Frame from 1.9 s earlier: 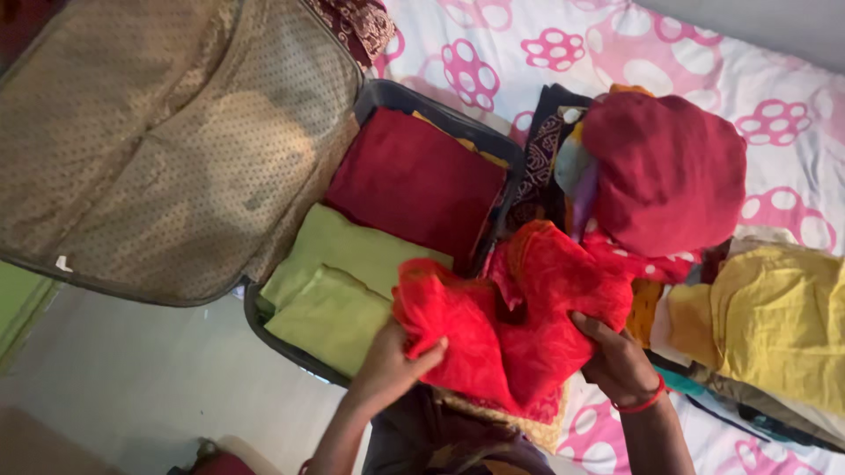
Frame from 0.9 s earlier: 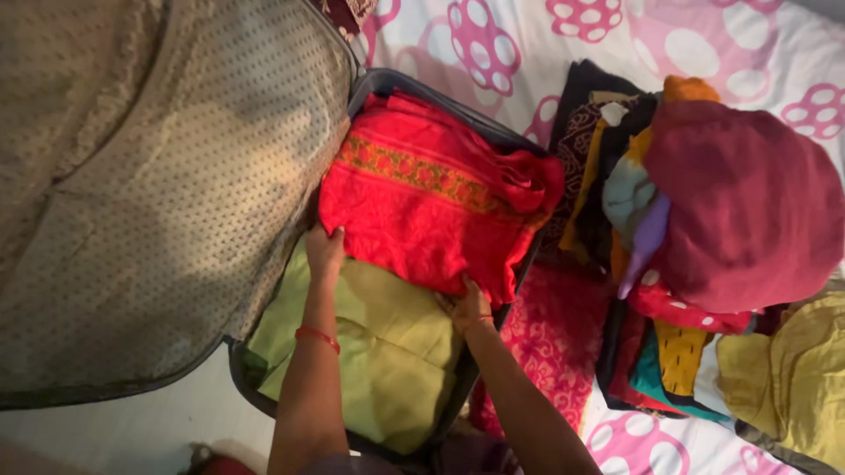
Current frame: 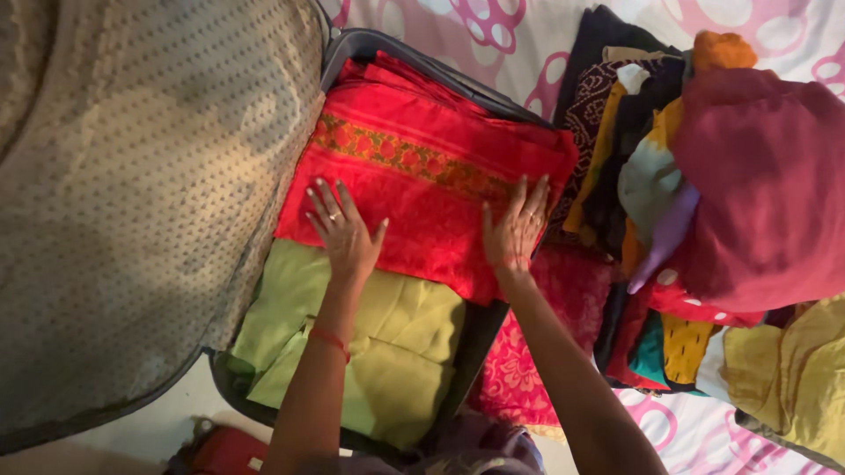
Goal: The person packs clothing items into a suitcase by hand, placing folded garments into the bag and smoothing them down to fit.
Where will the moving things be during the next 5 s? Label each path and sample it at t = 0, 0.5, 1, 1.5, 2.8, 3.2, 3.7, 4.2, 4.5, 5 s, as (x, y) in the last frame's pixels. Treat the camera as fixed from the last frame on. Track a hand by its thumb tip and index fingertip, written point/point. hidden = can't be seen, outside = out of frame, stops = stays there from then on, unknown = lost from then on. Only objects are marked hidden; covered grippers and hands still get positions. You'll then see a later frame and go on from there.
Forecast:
red cloth with gold patterned band: (425, 182) (420, 186) (442, 180) (450, 171) (404, 162) stops
pink floral folded cloth: (535, 346) (535, 346) (535, 346) (535, 346) (535, 346) (562, 336) (560, 332) (583, 340) (581, 430) outside
left hand: (389, 220)/(334, 179) (392, 219)/(346, 171) (445, 138)/(419, 91) (445, 125)/(421, 92) (505, 364)/(509, 347) (502, 367)/(495, 347) (512, 370)/(503, 357) (551, 373)/(552, 354) (534, 326)/(542, 337) (394, 425)/(414, 391)
right hand: (485, 205)/(527, 174) (511, 164)/(522, 177) (492, 218)/(531, 195) (494, 207)/(530, 186) (519, 353)/(519, 345) (512, 343)/(510, 336) (489, 349)/(511, 327) (553, 340)/(560, 314) (600, 398)/(589, 356) outside/(436, 423)

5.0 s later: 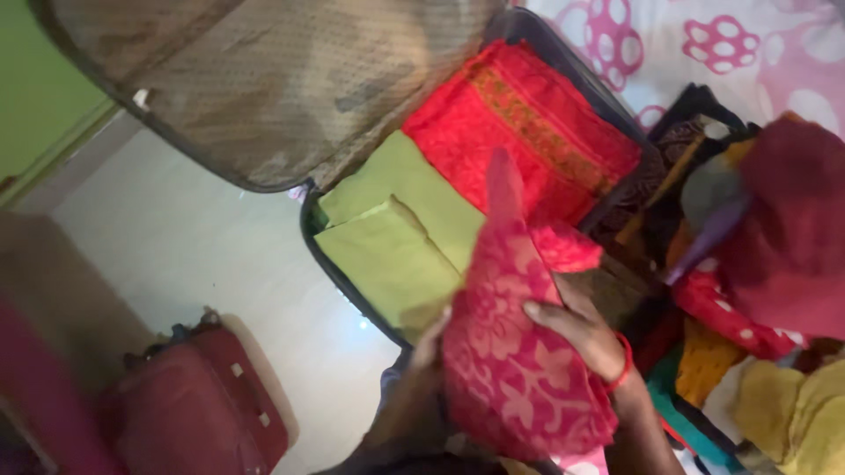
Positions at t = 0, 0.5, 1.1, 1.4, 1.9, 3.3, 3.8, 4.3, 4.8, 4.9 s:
pink floral folded cloth: (522, 336) (395, 239) (398, 239) (406, 238) (409, 231) (414, 231) (420, 228) (426, 227) (417, 225) (417, 225)
beige patterned cloth with red border: (610, 293) (610, 293) (610, 293) (610, 293) (610, 293) (610, 293) (610, 293) (610, 293) (610, 293) (637, 288)
left hand: (449, 308)/(469, 299) (403, 290)/(354, 275) (395, 288)/(339, 273) (369, 226)/(324, 209) (385, 231)/(337, 190) (421, 210)/(386, 167) (436, 202)/(408, 163) (436, 198)/(412, 162) (516, 374)/(519, 361) (507, 373)/(504, 345)
right hand: (532, 307)/(518, 269) (462, 238)/(459, 209) (477, 247)/(484, 225) (478, 247)/(487, 227) (426, 328)/(409, 271) (434, 309)/(435, 267) (430, 279)/(440, 237) (432, 272)/(442, 230) (590, 362)/(594, 361) (582, 390)/(601, 386)

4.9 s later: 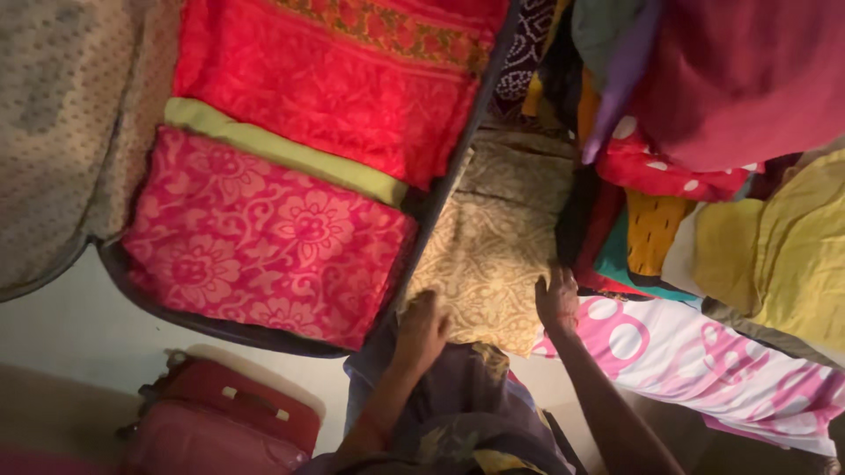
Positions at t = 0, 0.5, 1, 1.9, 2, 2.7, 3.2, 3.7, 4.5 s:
beige patterned cloth with red border: (491, 248) (494, 242) (498, 238) (477, 230) (460, 237) (405, 286) (285, 280) (328, 130) (389, 104)
left hand: (450, 316)/(435, 290) (439, 293)/(428, 277) (446, 291)/(445, 276) (456, 291)/(433, 265) (462, 292)/(440, 266) (448, 325)/(441, 294) (308, 278)/(335, 243) (291, 147)/(329, 125) (303, 163)/(296, 158)
right hand: (537, 276)/(554, 263) (528, 269)/(539, 263) (533, 266)/(540, 254) (485, 276)/(491, 251) (462, 297)/(480, 250) (475, 356)/(476, 324) (403, 258)/(334, 273) (445, 129)/(426, 87) (473, 114)/(485, 97)

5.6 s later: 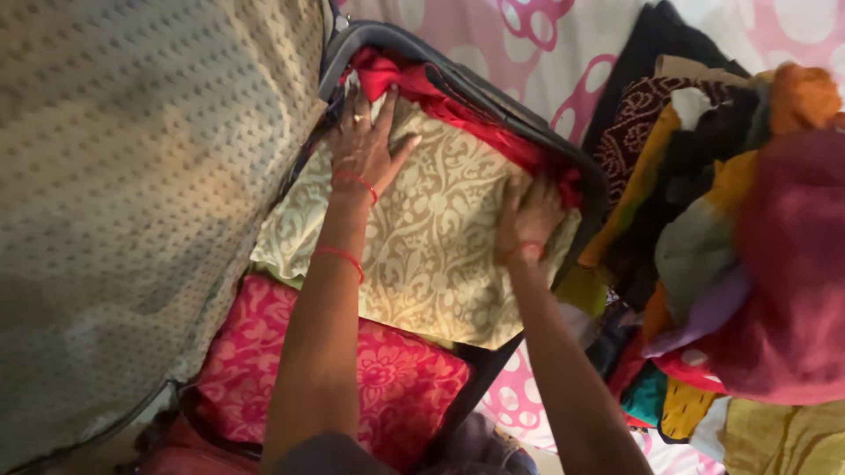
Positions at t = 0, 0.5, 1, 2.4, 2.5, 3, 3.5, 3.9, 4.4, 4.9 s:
beige patterned cloth with red border: (429, 218) (424, 205) (417, 211) (404, 205) (394, 199) (405, 204) (404, 210) (408, 190) (403, 199) (412, 187)
left hand: (419, 139)/(392, 86) (414, 120)/(387, 76) (373, 218)/(328, 174) (436, 210)/(401, 160) (435, 209)/(403, 159) (449, 127)/(435, 99) (409, 115)/(384, 63) (395, 144)/(360, 95) (342, 218)/(292, 172) (298, 270)/(242, 244)
right hand: (516, 178)/(546, 168) (534, 156)/(540, 148) (488, 255)/(528, 225) (397, 107)/(397, 90) (421, 120)/(416, 95) (453, 146)/(452, 111) (505, 187)/(533, 160) (492, 184)/(536, 145) (462, 232)/(500, 203) (421, 269)/(470, 235)

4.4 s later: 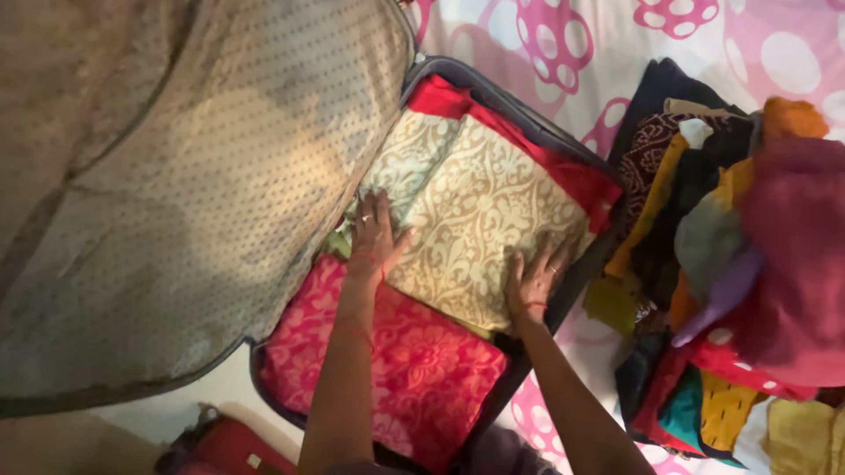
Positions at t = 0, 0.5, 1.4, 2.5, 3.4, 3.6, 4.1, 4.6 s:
beige patterned cloth with red border: (475, 211) (483, 205) (487, 240) stops
plain crimson garment: (792, 264) (792, 264) (792, 264) (809, 300) outside (784, 461) outside outside
left hand: (415, 232)/(380, 191) (367, 275)/(325, 247) (438, 383)/(395, 345) (447, 422)/(426, 377) (636, 467)/(655, 438) outside outside outside
right hand: (515, 256)/(550, 232) (476, 284)/(522, 259) (466, 373)/(480, 333) (705, 354)/(783, 334) outside outside outside outside

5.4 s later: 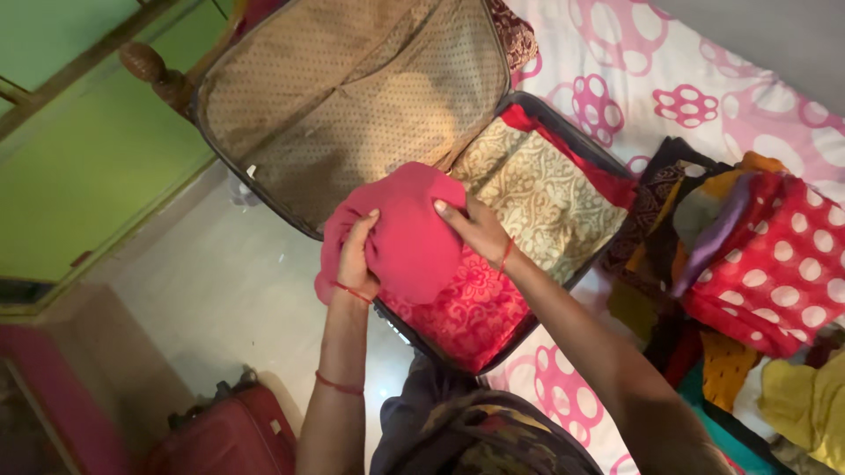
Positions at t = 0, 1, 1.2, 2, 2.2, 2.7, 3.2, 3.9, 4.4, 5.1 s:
plain crimson garment: (396, 235) (435, 266) (433, 261) (445, 266) (443, 265) (445, 251) (444, 258) (439, 271) (462, 268) (462, 268)
left hand: (374, 214)/(386, 203) (404, 289)/(386, 280) (417, 269)/(381, 271) (408, 267)/(401, 270) (407, 259)/(398, 259) (438, 250)/(428, 216) (430, 245)/(423, 220) (408, 327)/(404, 329) (464, 293)/(462, 292) (646, 299)/(649, 297)
right hand: (440, 207)/(435, 196) (506, 307)/(515, 287) (493, 303)/(503, 268) (473, 358)/(447, 345) (467, 355)/(444, 343) (464, 325)/(472, 284) (466, 327)/(478, 285) (482, 335)/(484, 308) (643, 293)/(654, 278) (727, 283)/(753, 274)

